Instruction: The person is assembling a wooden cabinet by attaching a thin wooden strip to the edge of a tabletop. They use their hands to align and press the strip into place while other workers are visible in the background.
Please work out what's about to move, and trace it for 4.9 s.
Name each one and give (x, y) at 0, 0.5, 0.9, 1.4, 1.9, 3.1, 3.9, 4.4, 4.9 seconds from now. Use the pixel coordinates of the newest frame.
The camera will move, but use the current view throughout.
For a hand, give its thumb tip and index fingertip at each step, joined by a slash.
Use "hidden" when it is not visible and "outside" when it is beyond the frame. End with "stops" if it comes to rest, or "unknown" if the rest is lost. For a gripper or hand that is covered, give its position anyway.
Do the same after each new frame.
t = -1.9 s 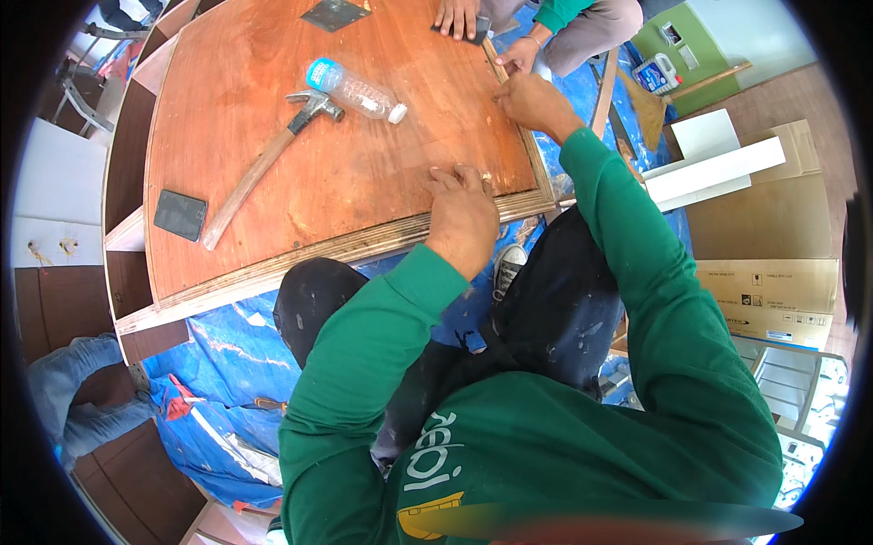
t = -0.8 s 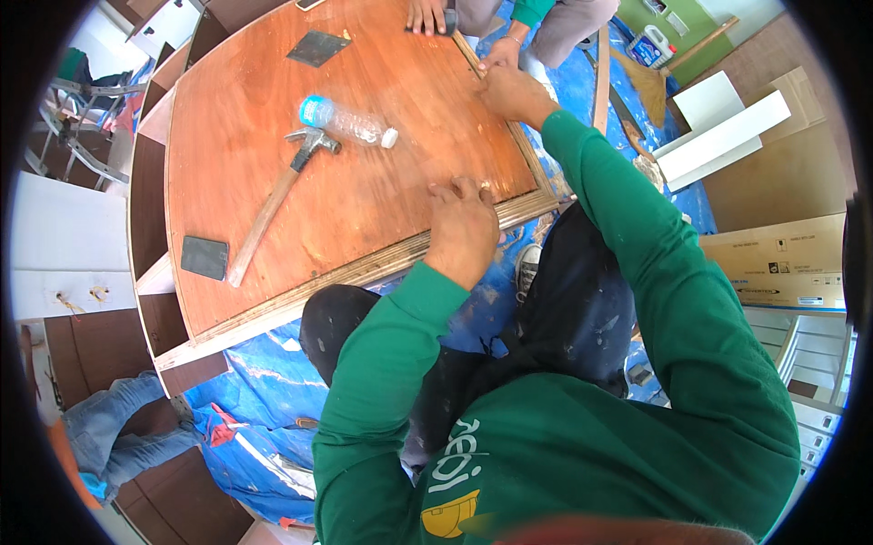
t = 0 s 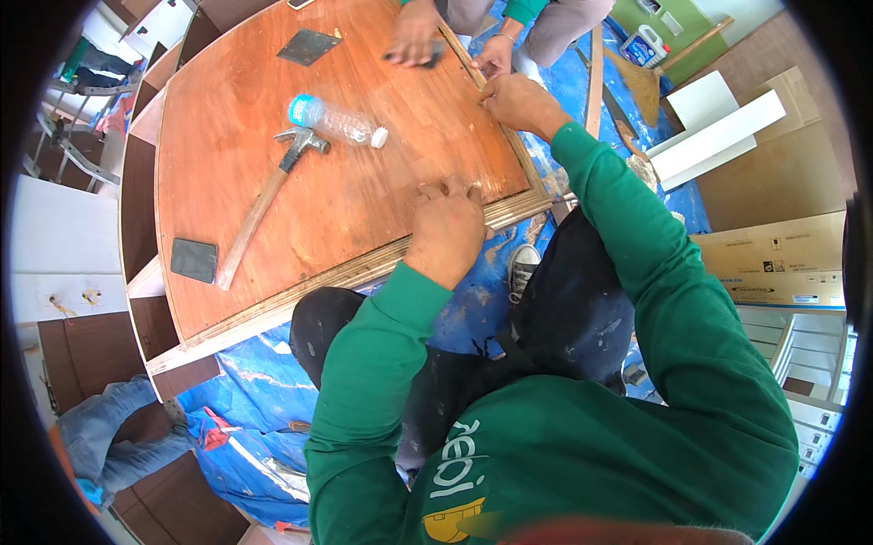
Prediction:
thin brown wooden edging strip: hidden hidden (502, 55) (576, 109) (639, 171) (554, 146) (450, 117) (450, 114) (454, 120)
left hand: (480, 228)/(466, 193) (479, 228)/(466, 195) (482, 220)/(469, 186) (445, 187)/(423, 146) (468, 214)/(441, 162) (557, 299)/(558, 269) (538, 288)/(533, 288) (532, 286)/(532, 284) (534, 279)/(534, 278)
right hand: (487, 99)/(484, 99) (480, 90)/(476, 87) (500, 58)/(509, 62) (533, 150)/(541, 150) (526, 156)/(513, 149) (457, 135)/(447, 130) (460, 126)/(458, 123) stops

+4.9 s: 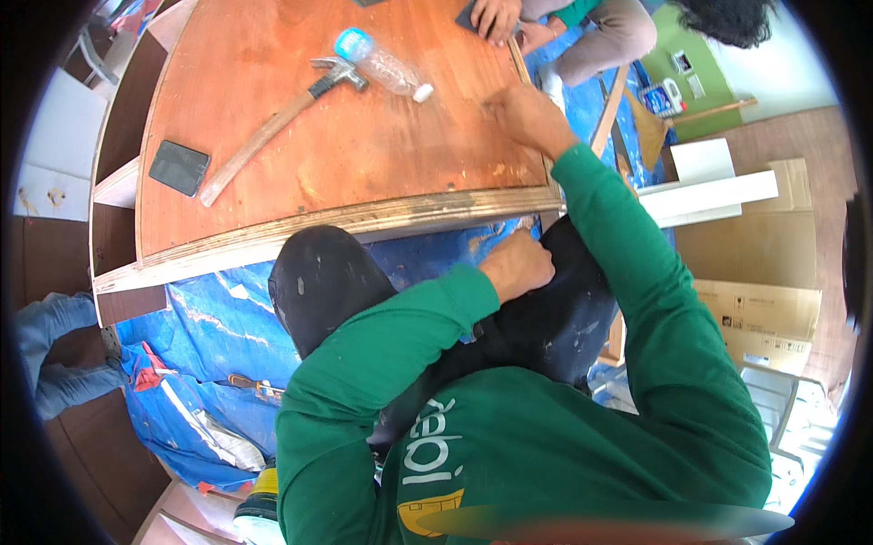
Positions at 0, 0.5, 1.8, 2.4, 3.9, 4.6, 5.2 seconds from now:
thin brown wooden edging strip: (487, 105) hidden hidden (554, 189) (541, 167) (541, 187) (544, 187)
left hand: (522, 274)/(522, 274) (524, 278)/(520, 274) (520, 274)/(517, 274) (505, 322)/(508, 308) (269, 186)/(259, 177) (243, 168)/(227, 164) (248, 164)/(228, 163)
right hand: (492, 110)/(485, 108) (491, 113)/(487, 110) (477, 100)/(472, 99) (446, 181)/(443, 179) (436, 184)/(430, 181) (443, 186)/(445, 185) (439, 186)/(443, 185)

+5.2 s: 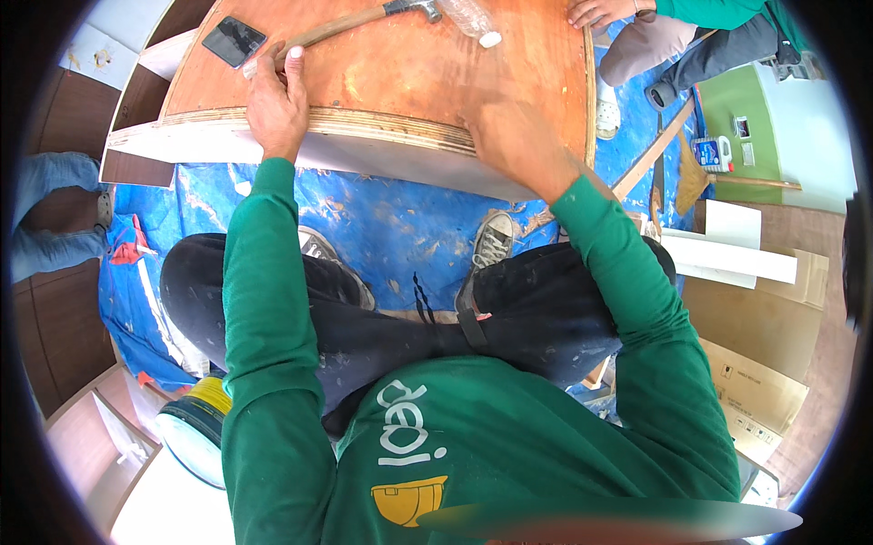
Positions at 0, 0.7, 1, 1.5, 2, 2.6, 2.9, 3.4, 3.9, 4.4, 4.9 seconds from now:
thin brown wooden edging strip: (581, 166) (583, 175) (581, 163) (581, 163) (581, 159) (579, 153) (574, 146) stops
right hand: (479, 130)/(483, 132) (473, 127)/(475, 128) (470, 127)/(468, 125) (473, 131)/(468, 124) (471, 128)/(464, 122) (471, 123)/(463, 118) (477, 123)/(474, 124) (472, 128)/(466, 124) (467, 122)/(461, 118) stops

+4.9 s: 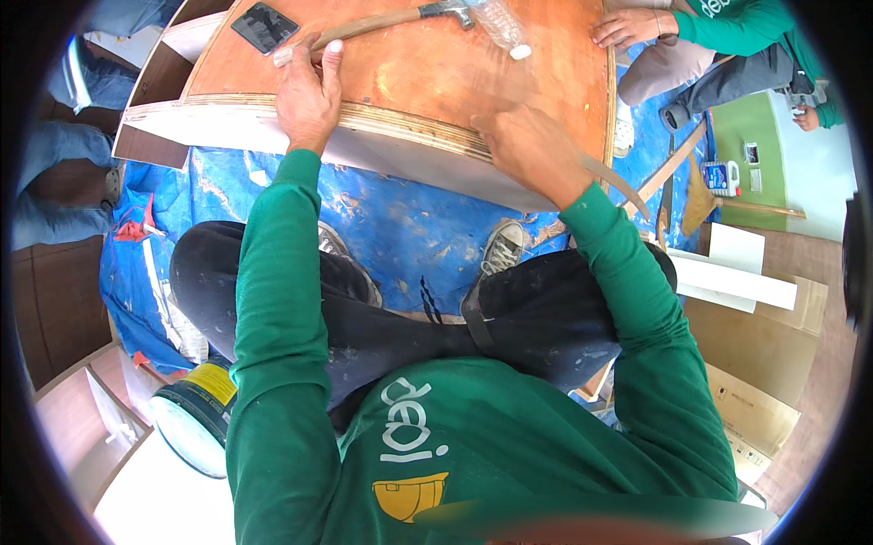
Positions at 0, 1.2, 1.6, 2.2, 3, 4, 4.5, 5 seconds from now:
thin brown wooden edging strip: (591, 163) (595, 173) (591, 166) (588, 170) (565, 78) (644, 92) (601, 194) (588, 189)
left hand: (343, 43)/(317, 38) (343, 44)/(318, 37) (343, 45)/(316, 36) (343, 44)/(318, 38) (395, 79)/(391, 45) (439, 123)/(461, 102) (415, 170)/(421, 148) (410, 143)/(426, 98)
right hand: (495, 134)/(486, 129) (492, 132)/(487, 132) (490, 134)/(486, 130) (483, 131)/(479, 129) (553, 78)/(543, 59) (637, 80)/(631, 59) (523, 154)/(511, 120) (483, 181)/(467, 138)

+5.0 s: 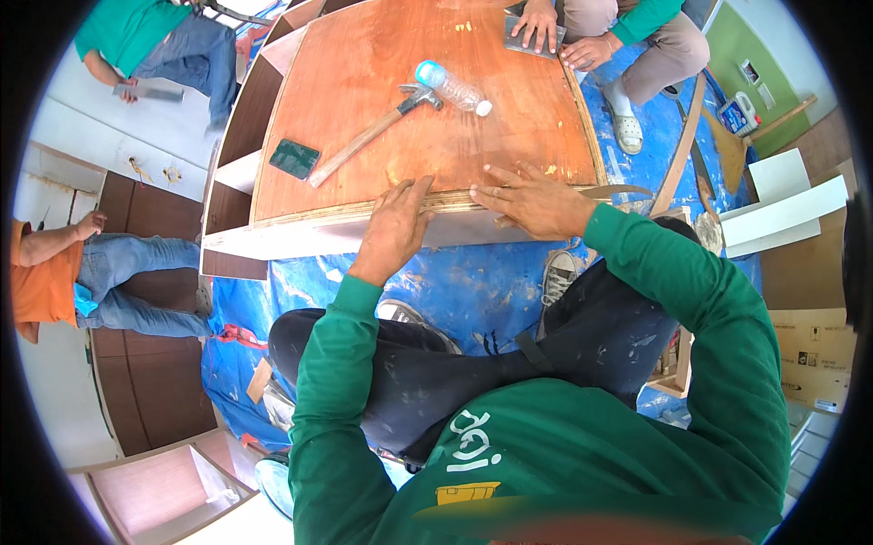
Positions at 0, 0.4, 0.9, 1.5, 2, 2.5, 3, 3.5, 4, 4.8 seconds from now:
thin brown wooden edging strip: (587, 192) (569, 190) (563, 184) (571, 182) (566, 183) (561, 183) hidden hidden hidden hidden
left hand: (427, 215)/(425, 178) (437, 206)/(430, 167) (410, 169)/(390, 141) (406, 173)/(385, 146) (403, 173)/(389, 147) (408, 182)/(399, 155) (457, 225)/(463, 187) (455, 222)/(459, 185) (483, 212)/(488, 172) (484, 221)/(485, 189)
right hand: (497, 224)/(471, 195) (472, 220)/(448, 188) (474, 220)/(444, 188) (487, 222)/(457, 190) (477, 225)/(447, 194) (468, 219)/(442, 188) (545, 112)/(544, 49) (583, 81)/(588, 27) (491, 141)/(480, 84) (488, 186)/(474, 170)

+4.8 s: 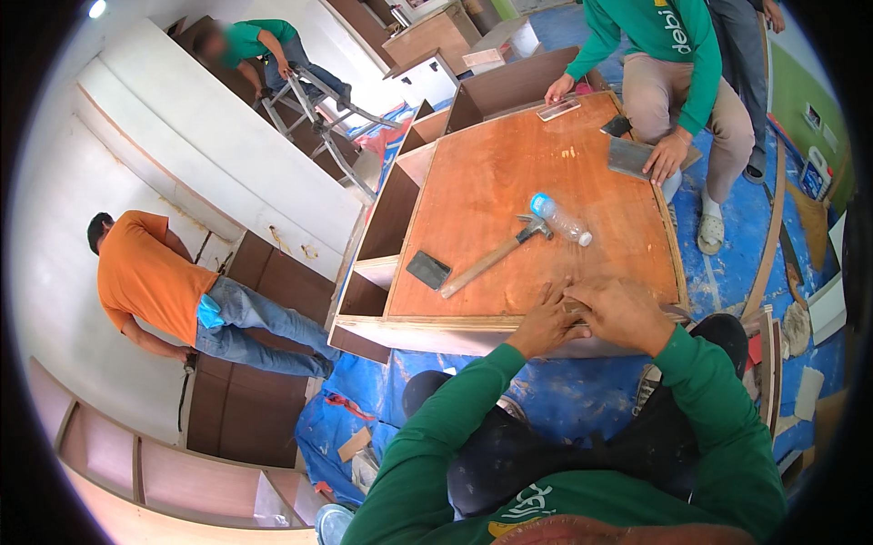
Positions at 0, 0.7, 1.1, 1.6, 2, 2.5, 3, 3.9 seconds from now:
thin brown wooden edging strip: hidden (622, 300) (590, 299) (549, 298) (606, 281) (626, 276) (608, 279) (597, 276)
left hand: (584, 338)/(588, 309) (573, 345)/(582, 312) (582, 334)/(587, 304) (586, 333)/(591, 311) (594, 340)/(601, 304) (590, 341)/(596, 310) (585, 339)/(593, 317) (599, 306)/(580, 262)
right hand: (581, 311)/(572, 298) (623, 303)/(618, 285) (573, 316)/(561, 293) (555, 302)/(543, 287) (607, 284)/(601, 269) (625, 279)/(618, 263) (611, 282)/(603, 267) (600, 284)/(592, 264)

